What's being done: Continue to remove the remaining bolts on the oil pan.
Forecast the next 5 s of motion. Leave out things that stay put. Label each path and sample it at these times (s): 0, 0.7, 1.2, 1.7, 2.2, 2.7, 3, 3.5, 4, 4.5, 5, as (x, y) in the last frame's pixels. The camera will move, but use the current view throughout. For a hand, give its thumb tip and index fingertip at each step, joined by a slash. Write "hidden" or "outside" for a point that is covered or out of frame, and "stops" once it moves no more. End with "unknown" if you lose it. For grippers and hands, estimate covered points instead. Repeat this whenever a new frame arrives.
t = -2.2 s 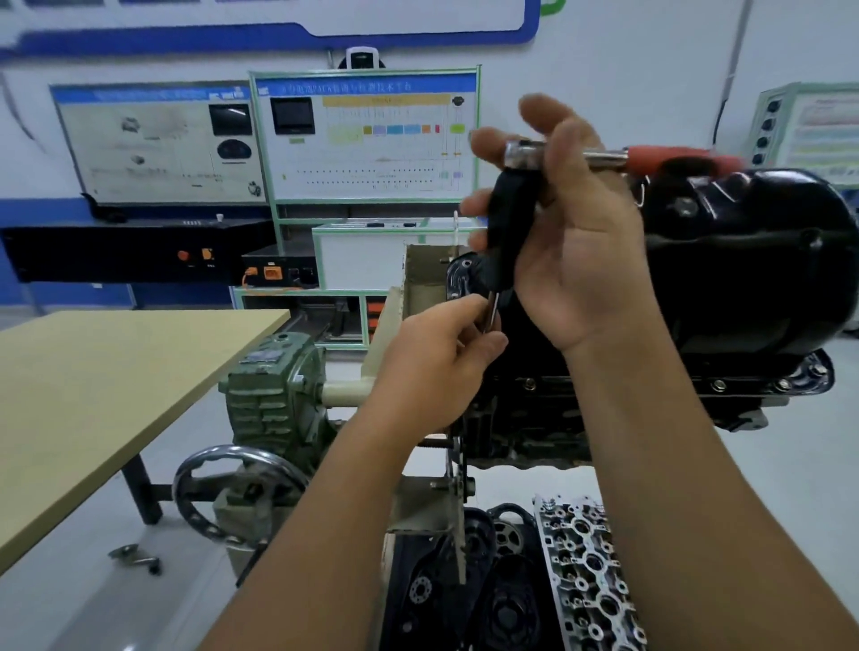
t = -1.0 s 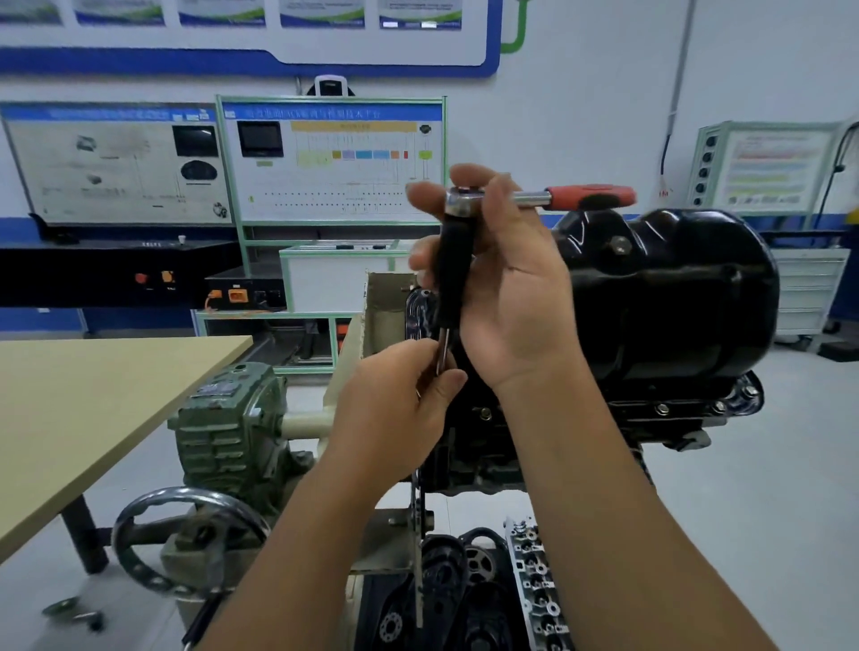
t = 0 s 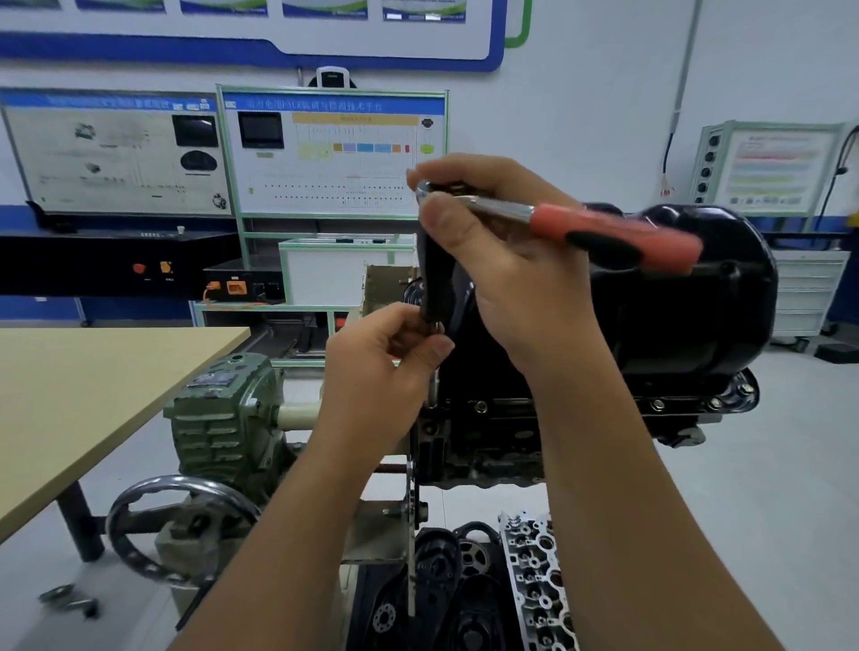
red-handled ratchet wrench with black socket extension: (467, 204) (441, 196) (432, 201) (414, 205) (422, 198) (421, 198) (441, 196) (442, 192) (419, 198) (432, 193) (429, 187)
left hand: (445, 346)/(442, 330) (440, 374)/(437, 370) (441, 407)/(433, 396) (447, 380)/(431, 382) (454, 361)/(423, 362) (437, 364)/(439, 358) (447, 345)/(443, 336) (444, 335)/(436, 332) (441, 335)/(415, 333) (442, 348)/(425, 342) (445, 358)/(429, 348)
right hand: (438, 201)/(433, 179) (453, 192)/(428, 185) (437, 199)/(422, 187) (421, 207)/(409, 186) (429, 208)/(431, 193) (420, 220)/(446, 199) (457, 185)/(441, 185) (449, 197)/(458, 194) (396, 224)/(428, 202) (446, 187)/(420, 197) (432, 202)/(447, 199)

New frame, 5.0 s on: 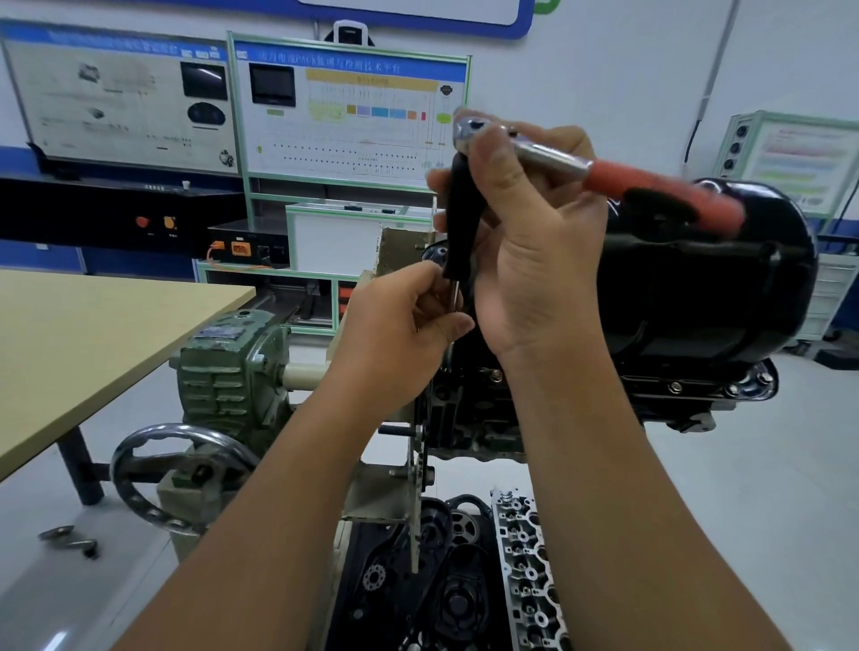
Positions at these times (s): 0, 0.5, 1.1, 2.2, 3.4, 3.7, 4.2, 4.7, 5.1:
red-handled ratchet wrench with black socket extension: (470, 133) (466, 139) (463, 140) (464, 144) (486, 145) (469, 140) (488, 137) (481, 146) (465, 141)
left hand: (465, 322)/(450, 311) (460, 305)/(451, 302) (462, 319)/(462, 303) (463, 307)/(451, 295) (472, 310)/(455, 298) (467, 307)/(458, 303) (461, 312)/(468, 310) (456, 314)/(455, 308) (458, 307)/(453, 300)
right hand: (476, 145)/(491, 144) (438, 171)/(483, 142) (478, 143)/(485, 128) (480, 142)/(463, 129) (503, 141)/(475, 143) (484, 140)/(469, 144) (498, 136)/(492, 137) (442, 162)/(470, 136) (481, 144)/(475, 133)

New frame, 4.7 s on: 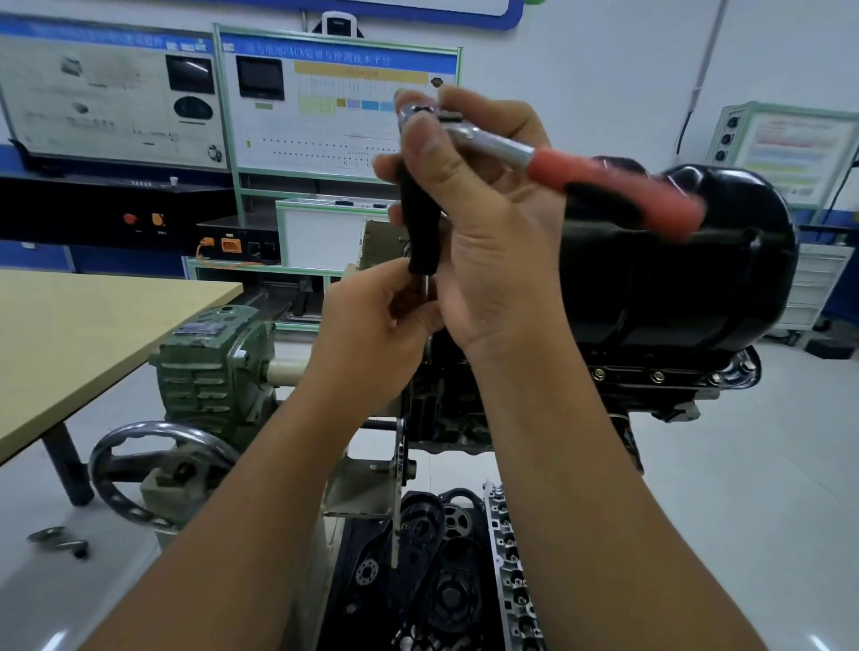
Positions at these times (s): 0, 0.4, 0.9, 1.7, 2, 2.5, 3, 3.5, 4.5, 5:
red-handled ratchet wrench with black socket extension: (451, 130) (434, 125) (453, 132) (428, 123) (465, 128) (453, 123) (500, 131) (439, 124) (394, 125) (408, 121)
left hand: (434, 305)/(433, 299) (435, 298)/(431, 291) (442, 309)/(434, 301) (442, 309)/(437, 301) (437, 309)/(431, 307) (439, 302)/(433, 310) (449, 281)/(455, 259) (439, 289)/(446, 283) (423, 290)/(418, 288) (420, 279)/(433, 254)
right hand: (406, 145)/(435, 117) (447, 126)/(442, 115) (417, 146)/(443, 124) (438, 124)/(434, 120) (427, 130)/(445, 123) (472, 115)/(439, 137) (455, 120)/(468, 132) (448, 114)/(441, 128) (388, 100)/(387, 101) (415, 100)/(400, 106)

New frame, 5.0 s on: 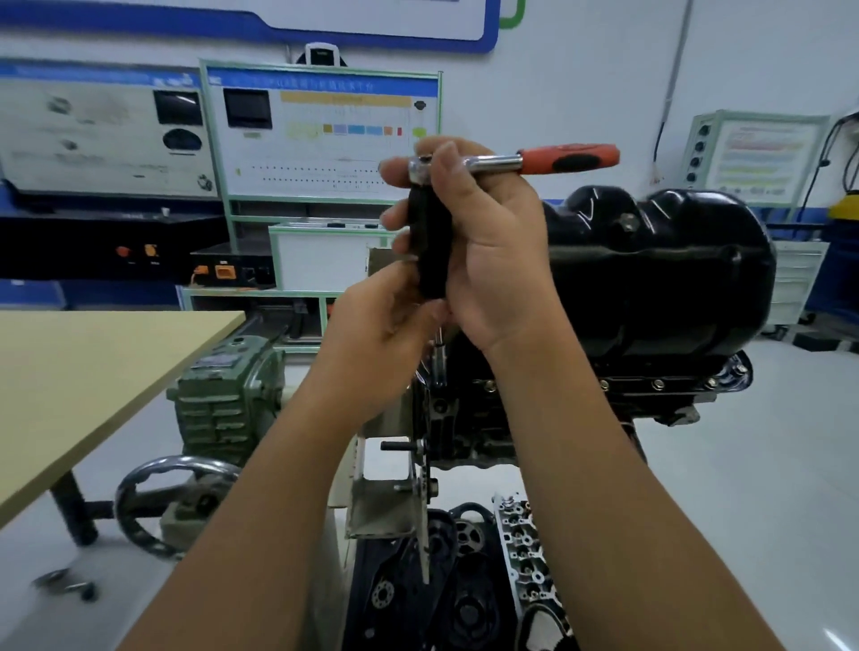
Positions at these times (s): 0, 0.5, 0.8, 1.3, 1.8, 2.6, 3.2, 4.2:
red-handled ratchet wrench with black socket extension: (424, 172) (456, 177) (479, 168) (439, 175) (456, 164) (442, 170) (469, 173) (452, 175)
left hand: (437, 308)/(449, 285) (451, 318)/(456, 304) (470, 318)/(452, 301) (448, 332)/(447, 319) (457, 335)/(447, 326) (451, 335)/(432, 321) (460, 330)/(452, 327) (452, 324)/(445, 317)
right hand: (433, 157)/(419, 161) (452, 173)/(460, 170) (494, 140)/(452, 156) (438, 176)/(425, 165) (442, 177)/(449, 150) (420, 175)/(421, 166) (474, 169)/(469, 176) (467, 164)/(441, 188)

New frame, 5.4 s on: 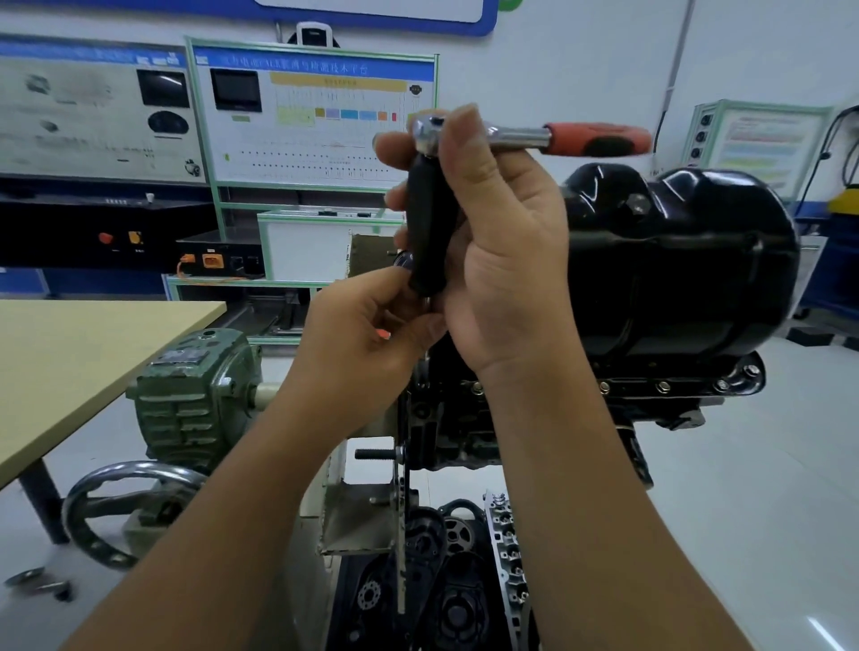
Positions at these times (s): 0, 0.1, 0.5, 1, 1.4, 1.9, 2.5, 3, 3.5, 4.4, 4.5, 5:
red-handled ratchet wrench with black socket extension: (431, 137) (465, 139) (473, 141) (446, 135) (474, 140) (469, 141) (438, 136) (466, 143) (439, 135) (460, 150) (467, 149) (432, 149)
left hand: (441, 318)/(430, 307) (449, 323)/(426, 313) (448, 311)/(428, 292) (446, 309)/(429, 285) (454, 309)/(434, 298) (444, 317)/(423, 312) (435, 321)/(427, 313) (439, 329)/(434, 313) stops
right hand: (449, 132)/(418, 141) (426, 147)/(435, 136) (425, 153)/(454, 138) (460, 131)/(433, 144) (423, 151)/(446, 144) (424, 147)/(429, 132) (447, 132)/(423, 141) (427, 149)/(429, 138) (444, 138)/(427, 140) (409, 150)/(416, 120) (421, 144)/(418, 118) (447, 140)/(416, 125)

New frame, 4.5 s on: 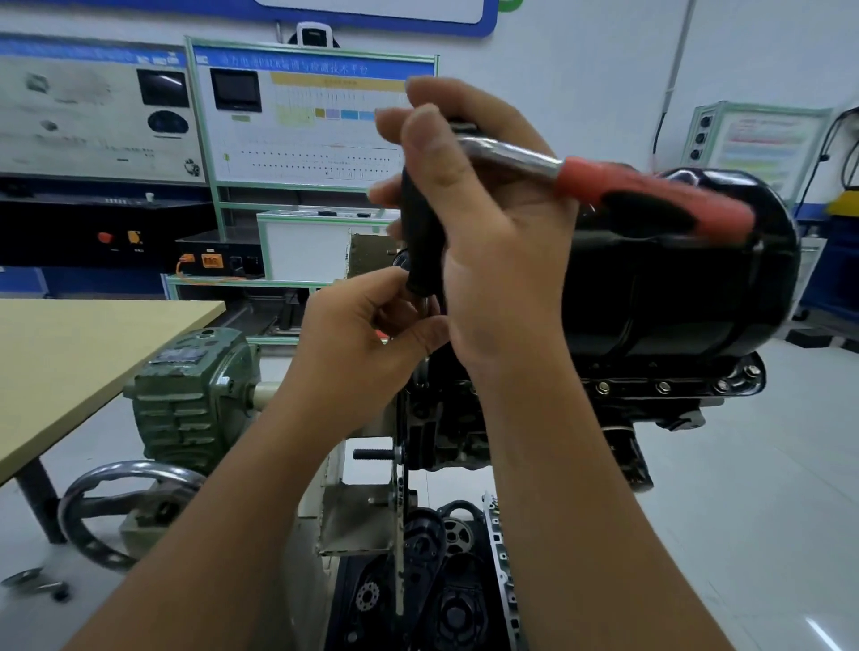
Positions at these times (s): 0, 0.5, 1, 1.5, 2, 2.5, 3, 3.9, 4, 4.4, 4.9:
red-handled ratchet wrench with black socket extension: (467, 146) (432, 147) (450, 154) (472, 151) (460, 152) (445, 135) (464, 138) (483, 145) (480, 150) (474, 147) (486, 142)
left hand: (445, 319)/(434, 309) (446, 318)/(437, 310) (440, 334)/(440, 334) (446, 319)/(434, 308) (445, 316)/(436, 309) (447, 316)/(438, 303) (437, 315)/(433, 300) (452, 315)/(443, 310) (446, 314)/(439, 311) (451, 314)/(435, 305) (449, 300)/(452, 283)
right hand: (421, 140)/(418, 114) (447, 137)/(416, 121) (457, 140)/(427, 118) (424, 143)/(415, 114) (410, 152)/(418, 110) (459, 134)/(450, 104) (472, 136)/(450, 110) (437, 138)/(443, 113) (430, 143)/(434, 118) (423, 142)/(425, 116) (448, 140)/(443, 113)

